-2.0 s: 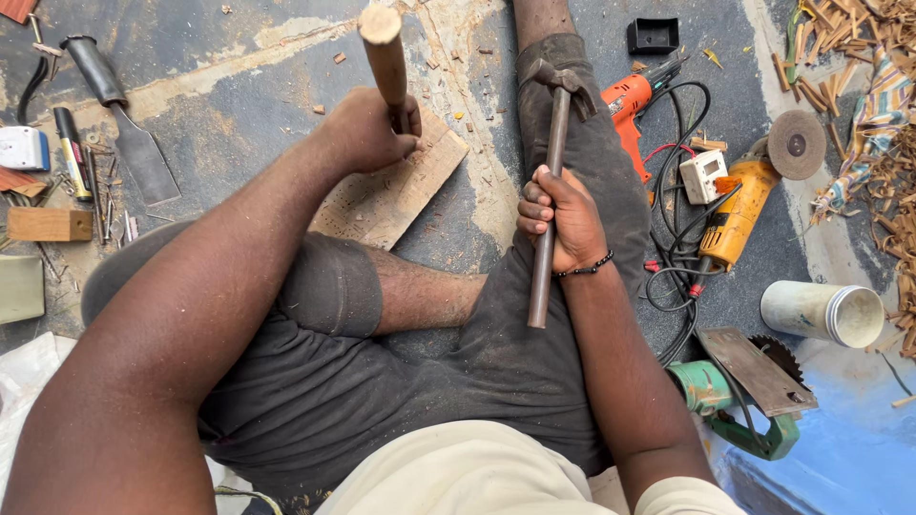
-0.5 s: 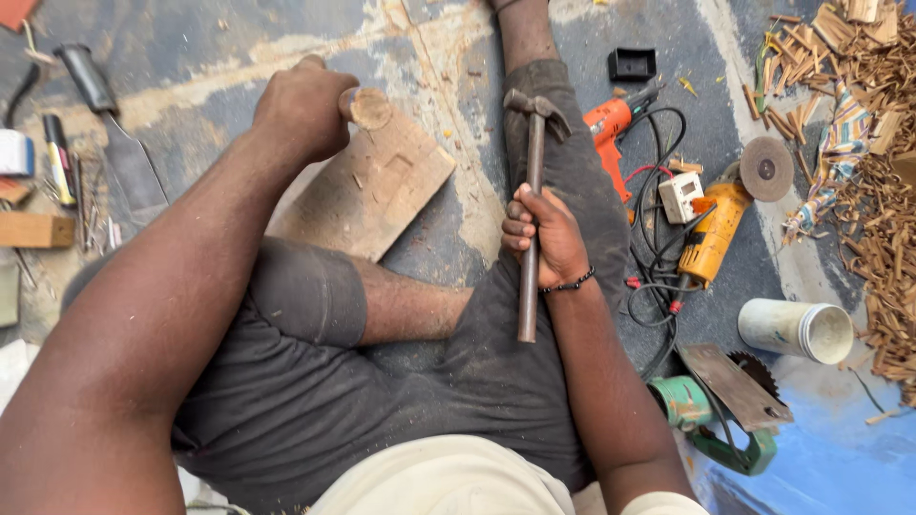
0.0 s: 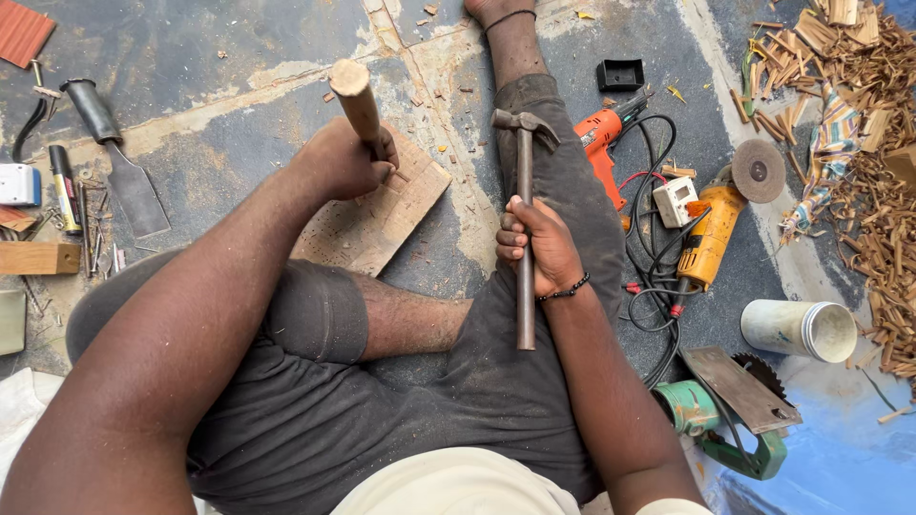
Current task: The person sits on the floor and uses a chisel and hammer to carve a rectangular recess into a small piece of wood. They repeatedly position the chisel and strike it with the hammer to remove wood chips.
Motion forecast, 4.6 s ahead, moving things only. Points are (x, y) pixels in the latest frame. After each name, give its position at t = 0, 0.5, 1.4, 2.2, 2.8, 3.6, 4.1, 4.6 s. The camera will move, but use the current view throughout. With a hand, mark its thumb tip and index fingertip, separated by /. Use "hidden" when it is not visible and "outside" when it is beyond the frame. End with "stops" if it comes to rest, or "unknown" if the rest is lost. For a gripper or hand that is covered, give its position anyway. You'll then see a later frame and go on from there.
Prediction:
wooden-handled chisel: (368, 126) (386, 144) (422, 142) (408, 131) (393, 129) (359, 82) (397, 81) (374, 72)
metal claw hammer: (525, 222) (523, 225) (667, 125) (534, 218) (517, 226) (507, 232) (508, 234) (498, 243)
left hand: (385, 174)/(391, 173) (406, 189)/(406, 186) (412, 185)/(409, 179) (391, 150)/(398, 147) (420, 183)/(415, 178) (370, 121)/(370, 121) (417, 130)/(423, 124) (368, 80)/(373, 76)
right hand: (516, 202)/(517, 208) (513, 201)/(516, 209) (590, 176)/(598, 171) (521, 216)/(524, 211) (509, 212)/(506, 209) (494, 217)/(499, 218) (491, 215)/(501, 220) (483, 224)/(491, 228)

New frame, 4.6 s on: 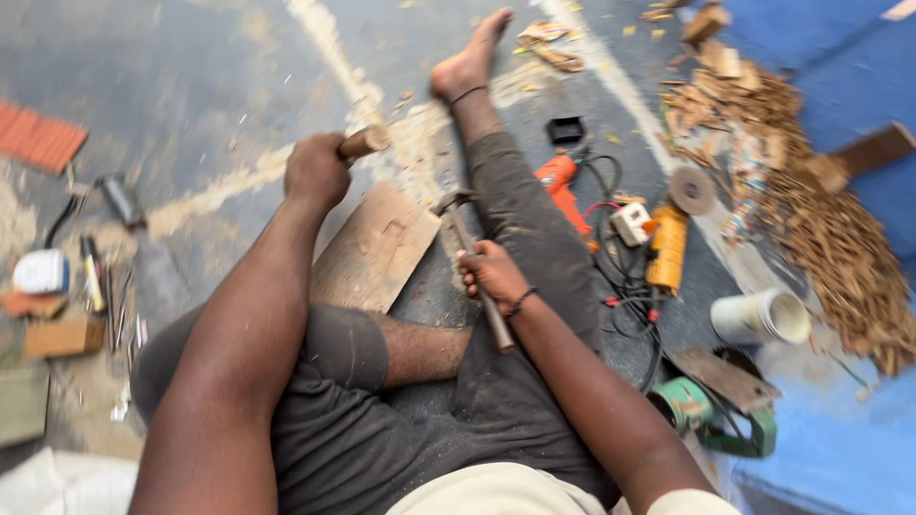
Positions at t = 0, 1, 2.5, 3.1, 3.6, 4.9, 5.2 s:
wooden-handled chisel: (351, 147) (304, 255) (330, 219) (347, 238) (325, 223) (355, 213) (346, 215)
metal claw hammer: (472, 267) (513, 306) (515, 285) (461, 321) (464, 326) (470, 333) (470, 334)
left hand: (347, 154)/(350, 151) (274, 263)/(285, 257) (334, 235)/(318, 239) (358, 258)/(351, 247) (348, 239)/(336, 230) (376, 260)/(363, 249) (364, 268)/(366, 257)
right hand: (457, 254)/(464, 256) (504, 310)/(511, 293) (510, 305)/(524, 274) (447, 332)/(442, 334) stops

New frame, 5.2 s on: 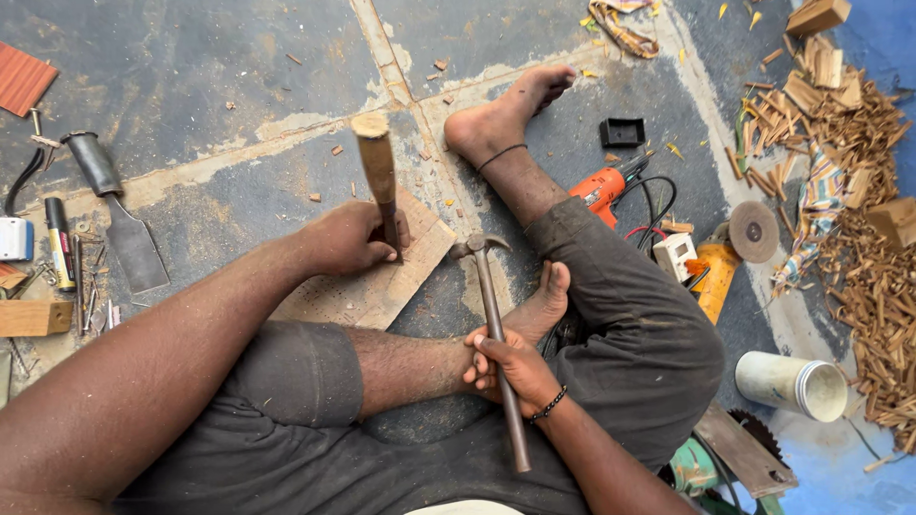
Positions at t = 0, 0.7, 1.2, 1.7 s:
wooden-handled chisel: (384, 190) (396, 173) (416, 172) (453, 177)
left hand: (395, 255)/(399, 241) (405, 234)/(401, 230) (403, 225)/(403, 220) (416, 233)/(418, 229)

